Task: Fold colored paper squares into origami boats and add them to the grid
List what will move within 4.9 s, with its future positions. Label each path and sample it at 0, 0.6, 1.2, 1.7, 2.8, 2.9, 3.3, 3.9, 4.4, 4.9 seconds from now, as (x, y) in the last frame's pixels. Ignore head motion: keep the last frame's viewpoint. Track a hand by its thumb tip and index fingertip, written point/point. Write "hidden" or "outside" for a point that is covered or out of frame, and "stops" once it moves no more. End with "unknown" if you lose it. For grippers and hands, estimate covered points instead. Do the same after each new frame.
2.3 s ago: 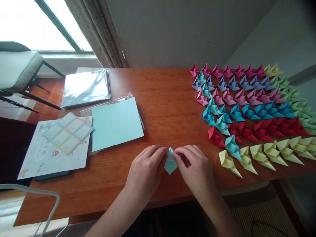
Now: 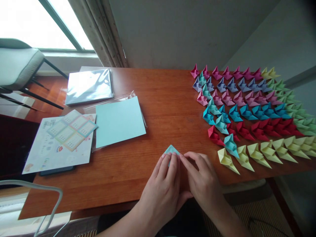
light blue folded origami paper: (171, 153) (171, 159) (171, 165) (172, 157) (174, 161) (173, 159) (172, 155) (173, 159) (173, 156) (172, 156)
left hand: (194, 196)/(182, 159) (165, 183)/(162, 160) (166, 157)/(169, 147) (166, 155)/(169, 151) (168, 169)/(172, 166) (166, 167)/(170, 166) (167, 159)/(168, 159) (164, 165)/(167, 168) (165, 162)/(165, 165) (165, 161)/(163, 165)
right hand: (189, 167)/(179, 156) (189, 165)/(179, 156) (179, 158)/(180, 162) (179, 164)/(183, 146) (183, 166)/(175, 165) (182, 165)/(176, 166) (179, 155)/(178, 157) (184, 163)/(180, 166) (183, 157)/(181, 163) (182, 157)/(181, 163)

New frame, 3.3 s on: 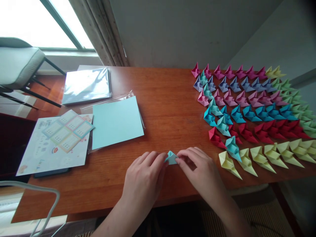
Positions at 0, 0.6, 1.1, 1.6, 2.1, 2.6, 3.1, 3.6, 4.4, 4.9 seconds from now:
left hand: (165, 162)/(166, 161) (162, 169)/(165, 171) (163, 165)/(163, 168) (163, 164)/(161, 168) (166, 160)/(167, 161) (164, 158)/(168, 154) (163, 158)/(169, 154) (165, 157)/(169, 154) (174, 182)/(175, 168) (174, 183)/(174, 169)
right hand: (178, 158)/(177, 160) (184, 166)/(179, 169) (182, 160)/(180, 166) (181, 160)/(180, 166) (181, 160)/(181, 166) (178, 155)/(180, 160) (174, 152)/(175, 156) (174, 151)/(175, 155) (175, 153)/(178, 158) (171, 152)/(169, 155)

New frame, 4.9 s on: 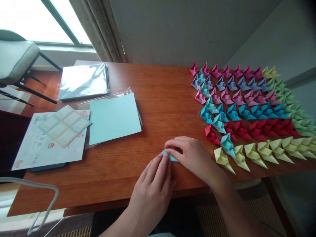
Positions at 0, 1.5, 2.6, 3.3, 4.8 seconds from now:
light blue folded origami paper: (169, 155) (166, 153) (165, 157) (164, 163) (169, 169)
left hand: (170, 178)/(170, 164) (180, 193)/(174, 163) (155, 189)/(158, 164) (154, 184)/(157, 162) (165, 166)/(164, 173)
right hand: (167, 149)/(166, 151) (177, 157)/(173, 157) (176, 157)/(173, 161) (175, 160)/(170, 163) (176, 169)/(175, 166)

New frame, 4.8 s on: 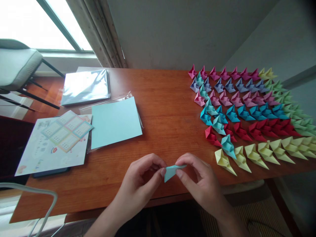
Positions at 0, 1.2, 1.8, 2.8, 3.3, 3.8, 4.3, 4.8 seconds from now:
light blue folded origami paper: (171, 172) (173, 159) (169, 160) (171, 161) (174, 168) (174, 163) (172, 163) (170, 168)
left hand: (166, 169)/(166, 176) (165, 163)/(170, 153) (163, 166)/(169, 149) (174, 168)/(173, 161) (177, 169)/(175, 173) (175, 166)/(169, 172) (176, 168)/(168, 175) (170, 164)/(169, 171)
right hand: (178, 172)/(177, 168) (178, 163)/(173, 159) (178, 163)/(172, 160) (175, 163)/(174, 162) (175, 166)/(171, 166) (185, 156)/(178, 151) (175, 161)/(175, 165) (170, 160)/(169, 163)

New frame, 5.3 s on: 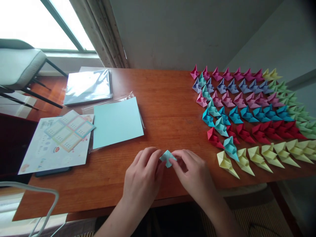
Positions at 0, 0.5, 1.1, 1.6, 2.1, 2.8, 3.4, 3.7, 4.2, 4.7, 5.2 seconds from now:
light blue folded origami paper: (168, 158) (169, 157) (169, 158) (169, 158) (169, 158) (169, 155) (169, 155) (170, 155) (170, 157) (170, 159) (175, 159)
left hand: (162, 160)/(163, 155) (164, 166)/(169, 161) (163, 163)/(168, 163) (164, 160)/(168, 160) (166, 157)/(167, 154) (165, 154)/(164, 156) (164, 151)/(163, 153) (165, 151)/(164, 151) (164, 152)/(170, 146) (165, 154)/(168, 154) (173, 163)/(173, 167)
right hand: (172, 159)/(171, 159) (171, 167)/(168, 163) (175, 163)/(170, 163) (174, 158)/(171, 161) (174, 158)/(172, 159) (174, 153)/(175, 157) (173, 150)/(175, 153) (174, 149)/(175, 154) (173, 151)/(174, 154) (174, 154)/(173, 159) (173, 157)/(174, 152)

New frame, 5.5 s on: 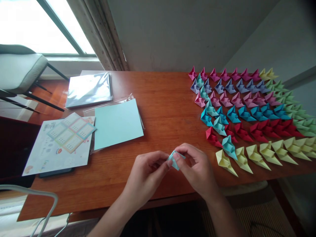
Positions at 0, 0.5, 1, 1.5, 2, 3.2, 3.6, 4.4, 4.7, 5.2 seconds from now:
light blue folded origami paper: (175, 159) (173, 159) (171, 153) (171, 158) (174, 166) (167, 155) (168, 156) (166, 156) (165, 156) (168, 152)
left hand: (175, 164)/(175, 168) (173, 161)/(172, 166) (170, 157)/(169, 160) (173, 161)/(172, 162) (174, 170)/(177, 172) (169, 157)/(164, 153) (168, 160)/(170, 161) (173, 158)/(165, 159) (170, 157)/(163, 159) (169, 154)/(166, 154)
right hand: (174, 155)/(173, 159) (176, 152)/(172, 159) (170, 158)/(169, 155) (174, 156)/(173, 158) (174, 154)/(175, 165) (176, 160)/(175, 148) (175, 154)/(173, 157) (175, 157)/(170, 159) (173, 162)/(166, 160) (175, 161)/(168, 156)

